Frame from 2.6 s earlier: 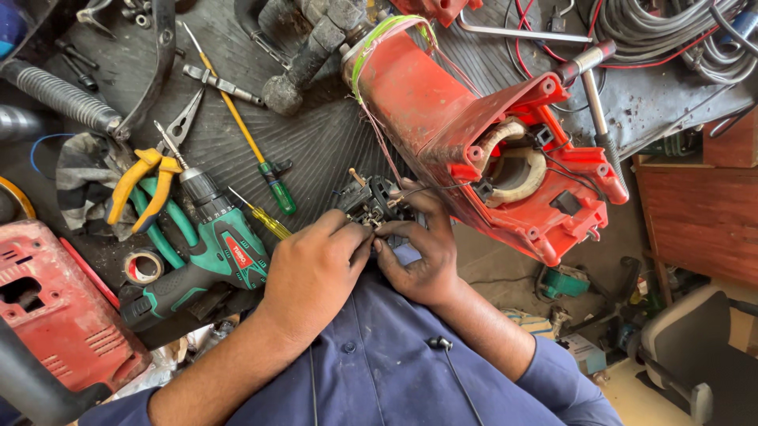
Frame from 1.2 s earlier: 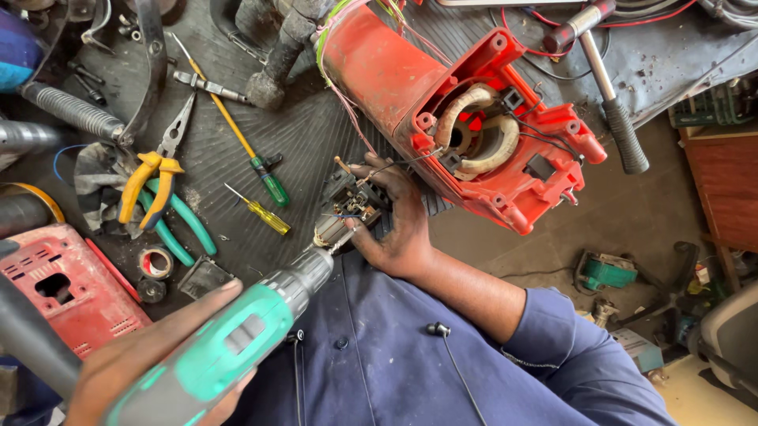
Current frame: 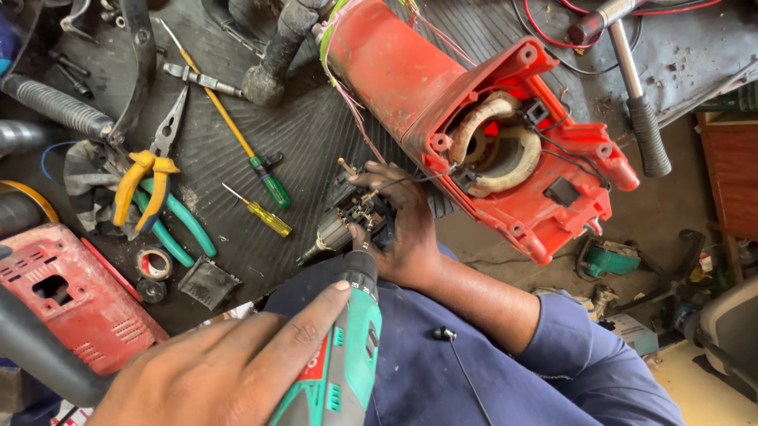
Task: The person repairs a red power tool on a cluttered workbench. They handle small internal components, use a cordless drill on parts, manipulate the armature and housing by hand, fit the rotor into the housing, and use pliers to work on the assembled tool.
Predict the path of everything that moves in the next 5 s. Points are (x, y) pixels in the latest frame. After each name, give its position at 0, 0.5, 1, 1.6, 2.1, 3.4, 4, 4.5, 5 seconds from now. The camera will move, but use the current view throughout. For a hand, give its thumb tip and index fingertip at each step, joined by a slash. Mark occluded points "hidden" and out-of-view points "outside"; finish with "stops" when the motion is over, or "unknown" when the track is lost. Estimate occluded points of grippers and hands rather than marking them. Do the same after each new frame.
green cordless drill: (338, 361) (356, 332) (342, 337) (286, 333) (212, 273) (223, 261) (223, 261) (239, 249) (212, 281)
motor armature with fan and brush holder: (352, 219) (351, 207) (352, 209) (355, 218) (327, 229) (328, 235) (342, 221) (346, 227) (355, 229)
left hand: (284, 377)/(330, 287) (305, 364)/(335, 271) (288, 347)/(327, 267) (243, 415)/(276, 282) (206, 315)/(176, 251) (315, 271)/(313, 244) (337, 230)/(335, 229) (258, 303)/(208, 220) (213, 337)/(171, 264)
right hand: (351, 228)/(371, 184) (350, 223)/(373, 183) (348, 224)/(372, 179) (347, 241)/(367, 198) (375, 242)/(374, 227) (349, 252)/(349, 236) (348, 249)/(348, 237) (360, 240)/(368, 238) (346, 241)/(382, 212)

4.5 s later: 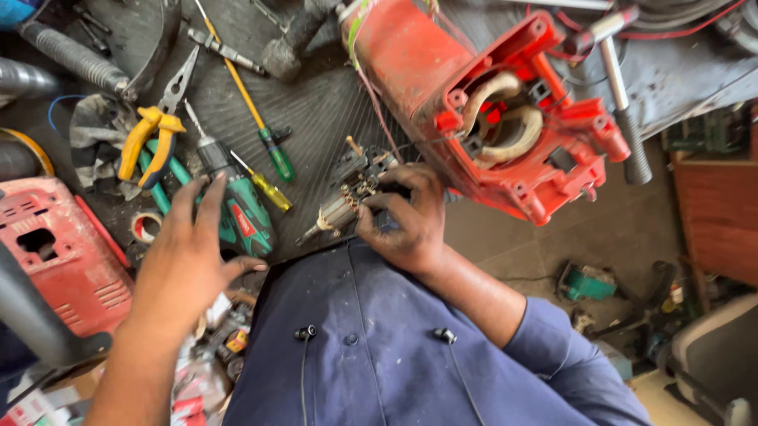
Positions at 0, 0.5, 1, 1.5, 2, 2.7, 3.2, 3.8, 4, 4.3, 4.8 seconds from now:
green cordless drill: (240, 215) (212, 240) (200, 295) (235, 278) (252, 259) (207, 215) (234, 151) stops
motor armature with fan and brush holder: (353, 193) (363, 192) (373, 188) (372, 185) (371, 192) (353, 193) (351, 187) (369, 189) (368, 189) (369, 191) (362, 192)
left hand: (256, 267)/(218, 174) (210, 289)/(178, 209) (218, 328)/(174, 297) (239, 318)/(215, 260) (245, 316)/(274, 201) (195, 262)/(167, 193) (268, 204)/(278, 153) (350, 200)/(351, 184) (353, 196)/(352, 182) (353, 197)/(354, 182) (346, 206)/(344, 193)
right hand: (365, 208)/(373, 204) (351, 206)/(392, 173) (348, 187)/(388, 158) (348, 189)/(386, 160) (347, 194)/(387, 159) (360, 216)/(366, 203) (354, 212)/(361, 199) (361, 209)/(371, 204) (360, 210)/(371, 206) (357, 209)/(369, 201) (359, 211)/(366, 201)

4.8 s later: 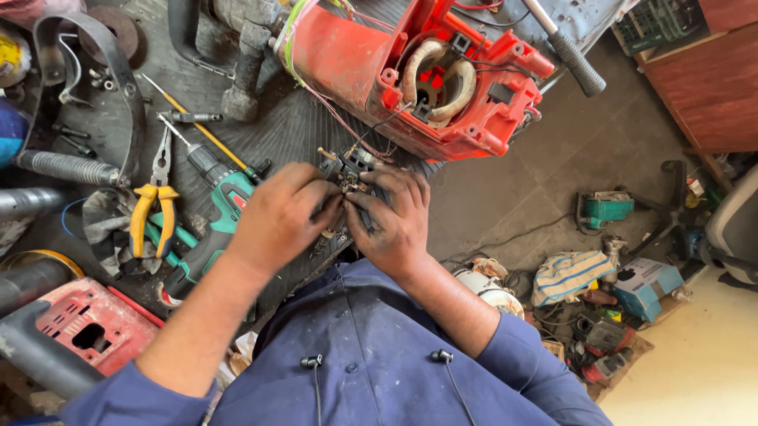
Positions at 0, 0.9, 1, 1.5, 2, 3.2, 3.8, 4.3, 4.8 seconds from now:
green cordless drill: (229, 204) (236, 211) (235, 213) (234, 215) (183, 258) (288, 297) (207, 290) (226, 226) (215, 232)
motor armature with fan and brush holder: (346, 187) (338, 199) (339, 198) (337, 193) (339, 190) (358, 174) (352, 180) (344, 186) (344, 186)
left hand: (336, 204)/(330, 193) (245, 229)/(219, 189) (239, 249)/(194, 194) (230, 269)/(180, 207) (221, 284)/(203, 240) (265, 305)/(285, 232) (236, 303)/(218, 235) (212, 268)/(200, 207) (344, 225)/(308, 175)
right hand: (350, 205)/(351, 194) (333, 203)/(353, 192) (333, 199)/(353, 191) (345, 197)/(351, 194) (348, 197)/(353, 193) (352, 192)/(381, 147) (355, 197)/(387, 154) (378, 212)/(403, 176) (435, 216)/(450, 197)

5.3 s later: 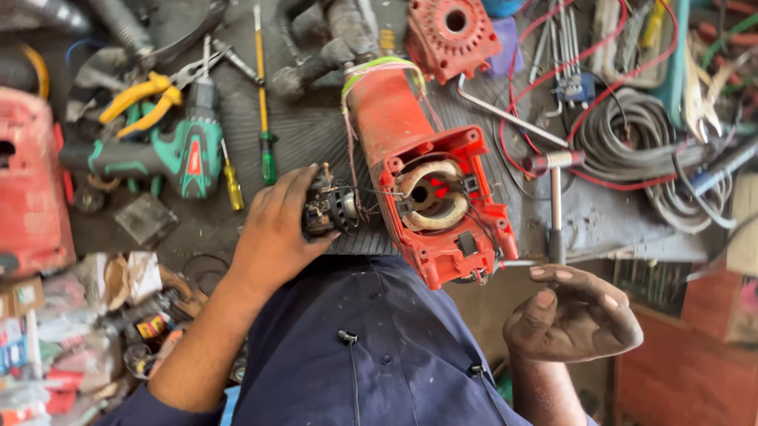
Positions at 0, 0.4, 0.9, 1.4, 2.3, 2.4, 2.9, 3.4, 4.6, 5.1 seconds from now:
motor armature with fan and brush holder: (329, 208) (318, 258) (254, 287) (527, 216) (482, 206) (481, 215) (452, 227) (505, 224) (473, 198) (486, 207)
red power tool housing: (415, 172) (415, 172) (415, 172) (415, 172) (432, 201) (436, 205) (456, 220) (509, 283) (475, 265) (474, 266)
left hand: (332, 239)/(308, 166) (310, 281)/(296, 233) (233, 372)/(169, 219) (508, 307)/(444, 166) (439, 272)/(418, 180) (439, 268)/(419, 177) (576, 313)/(434, 235) (543, 248)/(527, 151) (460, 296)/(417, 167) (471, 293)/(436, 183)
right hand: (545, 292)/(608, 300) (531, 279)/(598, 281) (544, 316)/(578, 224) (614, 303)/(585, 100) (545, 251)/(532, 128) (534, 259)/(540, 140) (476, 284)/(565, 233) (554, 291)/(626, 216) (556, 254)/(521, 148) (545, 257)/(515, 143)

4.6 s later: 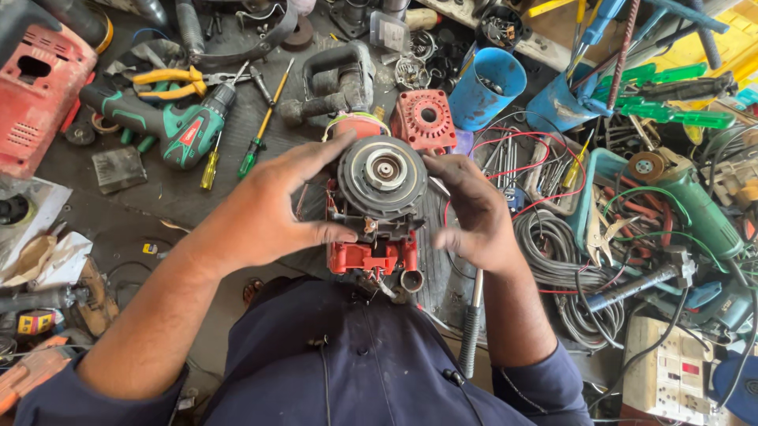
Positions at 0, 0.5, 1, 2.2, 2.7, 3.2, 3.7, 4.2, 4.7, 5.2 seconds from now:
motor armature with fan and brush holder: (383, 178) (390, 187) (385, 189) (384, 187) (381, 189) (360, 183) (367, 181) (379, 186) stops
red power tool housing: (367, 219) (367, 224) (366, 226) (373, 211) (344, 205) (268, 160) (281, 157) (278, 162) (307, 165) (329, 168)
left hand: (351, 248)/(347, 130) (360, 249)/(355, 140) (359, 251)/(349, 151) (342, 235)/(342, 160) (272, 177)/(300, 141) (184, 129)/(230, 111) (283, 164)/(302, 124) (280, 161)/(294, 128) (294, 192)/(307, 189) (299, 199)/(317, 188)
right hand: (433, 243)/(428, 164) (424, 240)/(426, 160) (415, 244)/(426, 168) (439, 241)/(434, 168) (422, 245)/(423, 167) (395, 216)/(447, 145) (325, 193)/(396, 124) (296, 200)/(404, 147) (315, 212)/(427, 189) (333, 242)/(452, 209)

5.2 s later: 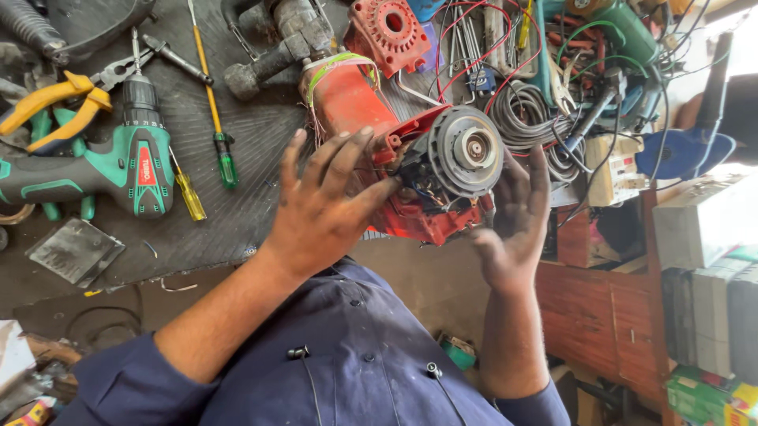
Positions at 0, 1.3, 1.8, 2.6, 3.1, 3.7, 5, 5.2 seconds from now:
motor armature with fan and brush holder: (459, 154) (459, 154) (451, 157) (445, 161) (448, 167) (433, 169) (415, 182) (415, 182)
red power tool housing: (391, 154) (457, 128) (450, 126) (445, 118) (451, 120) (435, 122) (371, 170) (359, 170)
left hand: (371, 198)/(391, 180) (466, 209)/(438, 140) (465, 212)/(439, 142) (467, 206)/(437, 135) (457, 206)/(432, 135) (430, 148)/(398, 108) (379, 227)/(334, 161) (377, 232)/(337, 154)
right hand: (476, 236)/(540, 148) (520, 189)/(478, 116) (507, 188)/(466, 121) (507, 174)/(462, 115) (534, 179)/(484, 111) (482, 121)/(450, 84) (388, 182)/(349, 115) (368, 159)/(338, 101)

